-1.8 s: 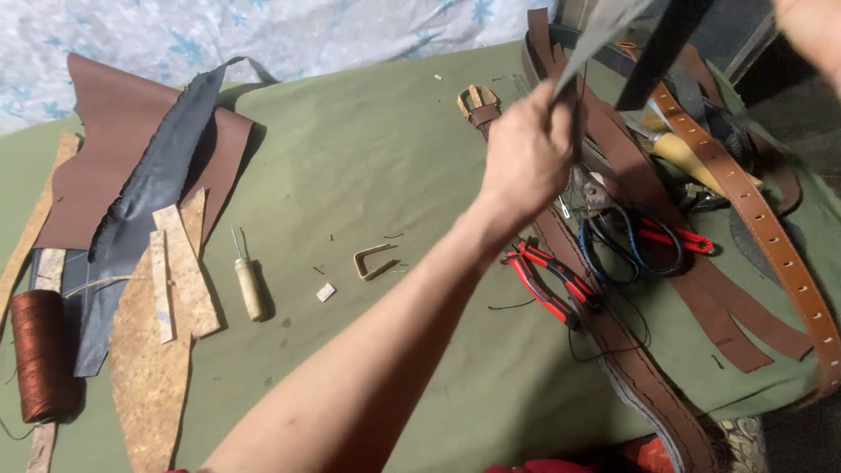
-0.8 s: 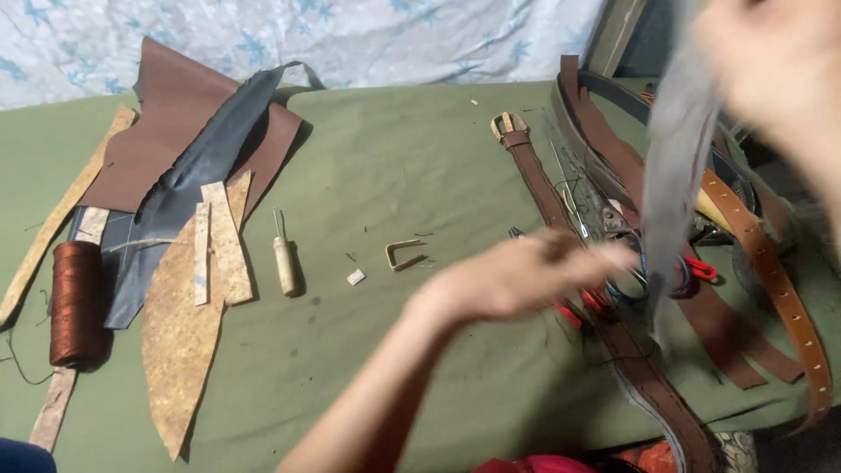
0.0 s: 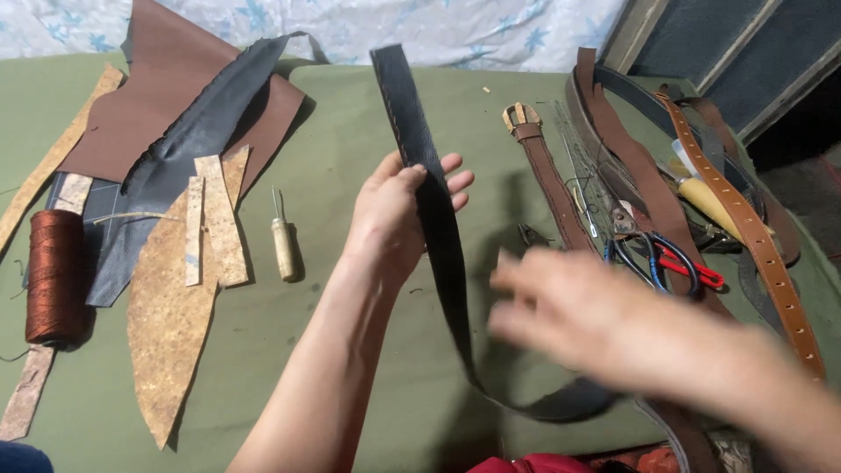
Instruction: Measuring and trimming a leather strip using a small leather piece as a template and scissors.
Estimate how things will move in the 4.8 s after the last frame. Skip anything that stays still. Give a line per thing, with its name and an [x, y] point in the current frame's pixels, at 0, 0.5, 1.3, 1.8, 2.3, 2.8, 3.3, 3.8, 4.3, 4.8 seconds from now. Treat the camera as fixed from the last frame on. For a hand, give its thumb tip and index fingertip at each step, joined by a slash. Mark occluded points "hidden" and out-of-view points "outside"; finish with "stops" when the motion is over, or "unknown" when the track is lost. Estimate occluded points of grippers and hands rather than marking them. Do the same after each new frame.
long black leather strip: [453, 296] [453, 296] [434, 284] [432, 290] [429, 285] [440, 290] [434, 290] [431, 289] [430, 286] [436, 271]
small tan rectangular template: hidden hidden [505, 21] [487, 19] [476, 24] [482, 24] [486, 27] [485, 26] [481, 26] [538, 6]
left hand: [420, 174]/[433, 153] [470, 166]/[493, 140] [448, 49]/[454, 56] [452, 59]/[457, 36] [459, 36]/[474, 45] [460, 40]/[472, 60] [469, 44]/[483, 57] [467, 43]/[480, 48] [466, 49]/[467, 37] [486, 72]/[491, 60]
right hand: [502, 306]/[495, 276] outside/[512, 14] [518, 31]/[509, 35] [514, 15]/[534, 16] [509, 18]/[516, 7] [523, 29]/[536, 13] [522, 23]/[539, 14] [525, 35]/[530, 19] [520, 43]/[521, 30] [549, 9]/outside

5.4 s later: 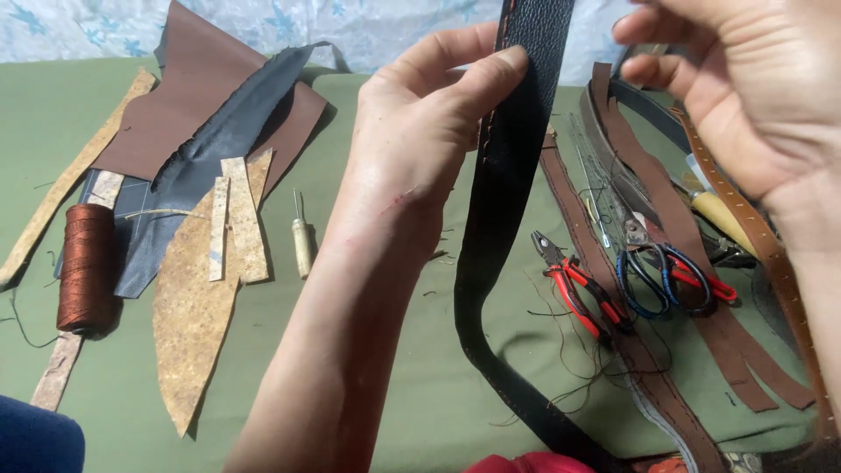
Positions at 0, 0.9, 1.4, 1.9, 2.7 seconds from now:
long black leather strip: [476, 273] [468, 282] [465, 281] [454, 287] [460, 286]
small tan rectangular template: hidden hidden hidden [557, 25] [534, 97]
left hand: [519, 56]/[524, 42] [524, 54]/[533, 44] [524, 78]/[531, 48] [515, 93]/[533, 56] [525, 101]/[530, 126]
right hand: outside outside outside [580, 22]/[584, 17] [559, 108]/[568, 109]

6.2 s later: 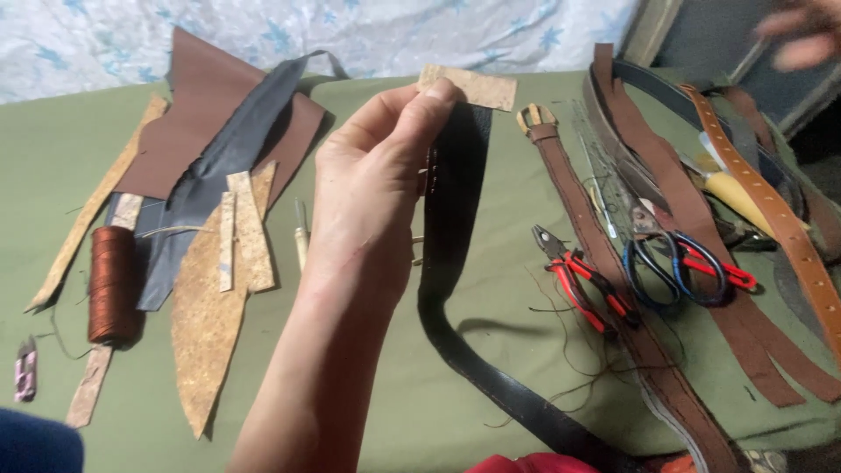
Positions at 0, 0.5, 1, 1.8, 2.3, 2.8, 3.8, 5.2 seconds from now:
long black leather strip: [435, 302] [409, 304] [401, 307] [400, 306] [400, 304] [404, 304] [373, 298] [377, 297]
small tan rectangular template: [468, 88] [446, 85] [444, 87] [453, 37] [470, 32] [405, 90] [520, 26] [466, 35]
small brown leather piece with grey back: hidden [506, 104] [484, 121] [446, 71] [428, 76] [412, 62] [435, 42] [442, 60]
left hand: [447, 88]/[455, 109] [418, 87]/[434, 102] [417, 120]/[427, 106] [420, 113]/[428, 101] [409, 105]/[415, 102] [398, 85]/[399, 87] [395, 79]/[397, 70] [415, 78]/[415, 70]

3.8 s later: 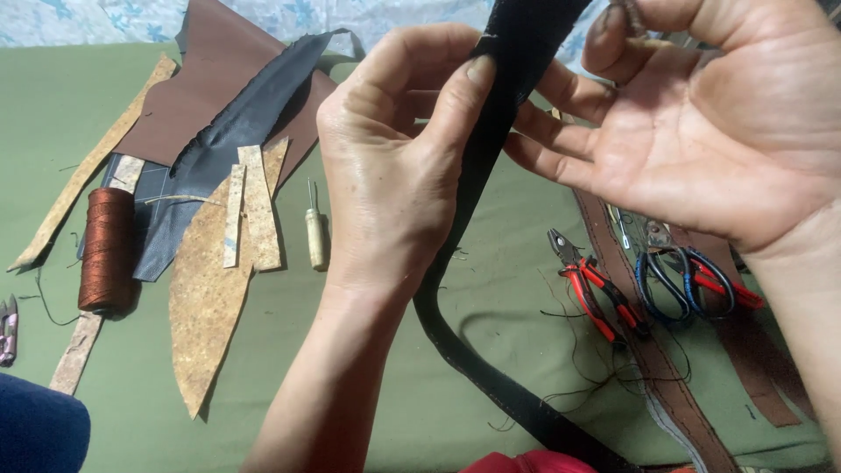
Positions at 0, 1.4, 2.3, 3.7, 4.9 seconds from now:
long black leather strip: [430, 289] [431, 288] [438, 288] [468, 262] [464, 271]
small tan rectangular template: [633, 16] [551, 23] [509, 38] stops
small brown leather piece with grey back: [536, 24] [528, 46] [519, 74] [510, 13] [508, 73]
left hand: [486, 59]/[486, 50] [505, 60]/[501, 53] [498, 68]/[494, 29] [483, 44]/[476, 17] [470, 56]/[477, 34]
right hand: [632, 0]/[630, 30] [587, 14]/[558, 18] [541, 35]/[567, 49] [523, 48]/[521, 40] [519, 50]/[519, 32]

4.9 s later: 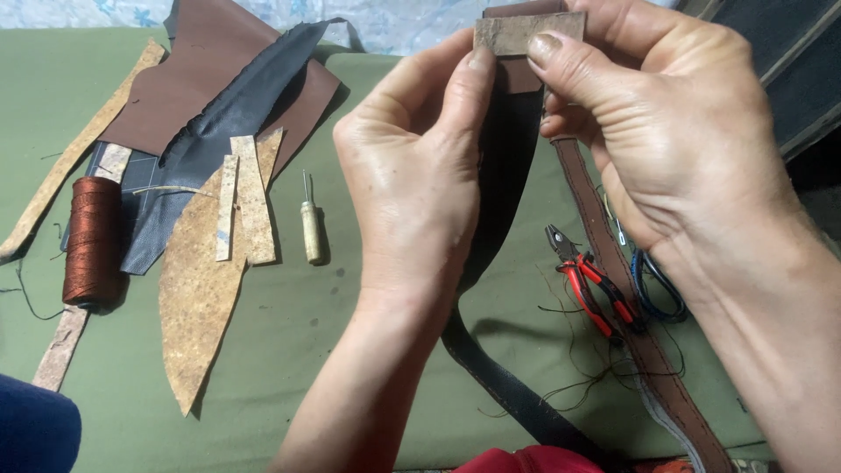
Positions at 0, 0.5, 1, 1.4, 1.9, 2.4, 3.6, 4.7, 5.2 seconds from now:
long black leather strip: [470, 273] [453, 282] [448, 286] [471, 261] [436, 289] [443, 282] [460, 284] [476, 280] [481, 276]
small tan rectangular template: [528, 34] [526, 41] [528, 46] [532, 43] [532, 42] [541, 35] [551, 3] [563, 12] [551, 26]
small brown leather piece with grey back: [520, 71] [519, 74] [521, 78] [524, 78] [520, 77] [525, 71] [534, 37] [543, 48] [538, 70]
left hand: [485, 52]/[490, 29] [487, 48]/[484, 26] [487, 46]/[489, 43] [493, 58]/[493, 27] [491, 70]/[485, 30] [490, 76]/[478, 43] [513, 55]/[509, 45] [537, 60]/[521, 30] [517, 37]/[513, 25]
right hand: [531, 47]/[531, 29] [530, 60]/[533, 22] [536, 61]/[540, 29] [534, 57]/[525, 39] [541, 58]/[533, 46] [554, 49]/[548, 40] [559, 18]/[575, 19] [563, 34]/[574, 3] [534, 36]/[566, 19]

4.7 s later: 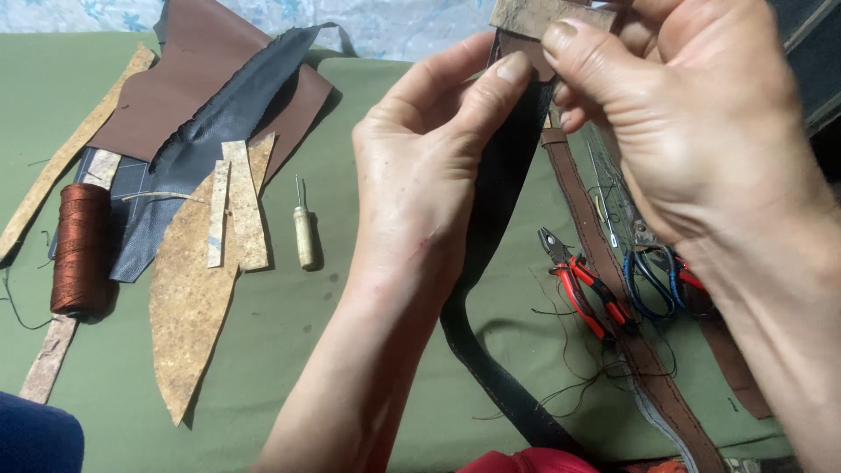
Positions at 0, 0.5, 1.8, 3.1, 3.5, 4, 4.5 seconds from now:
long black leather strip: [464, 282] [468, 279] [474, 259] [445, 271] [439, 284] [464, 284] [450, 290]
small tan rectangular template: [545, 17] [532, 31] [513, 35] [531, 49] [531, 51] [516, 50] [513, 46]
small brown leather piece with grey back: [526, 53] [521, 75] [516, 74] [527, 27] [526, 27] [516, 84] [516, 82]
left hand: [519, 65]/[504, 35] [498, 42]/[496, 30] [481, 51]/[462, 16] [509, 61]/[475, 39] [509, 64]/[485, 48] [483, 67]/[469, 51] [487, 57]/[478, 34]
right hand: [545, 39]/[556, 9] [516, 41]/[547, 25] [543, 46]/[550, 38] [559, 65]/[554, 71] [558, 65]/[575, 79] [542, 54]/[520, 64] [534, 59]/[537, 52]

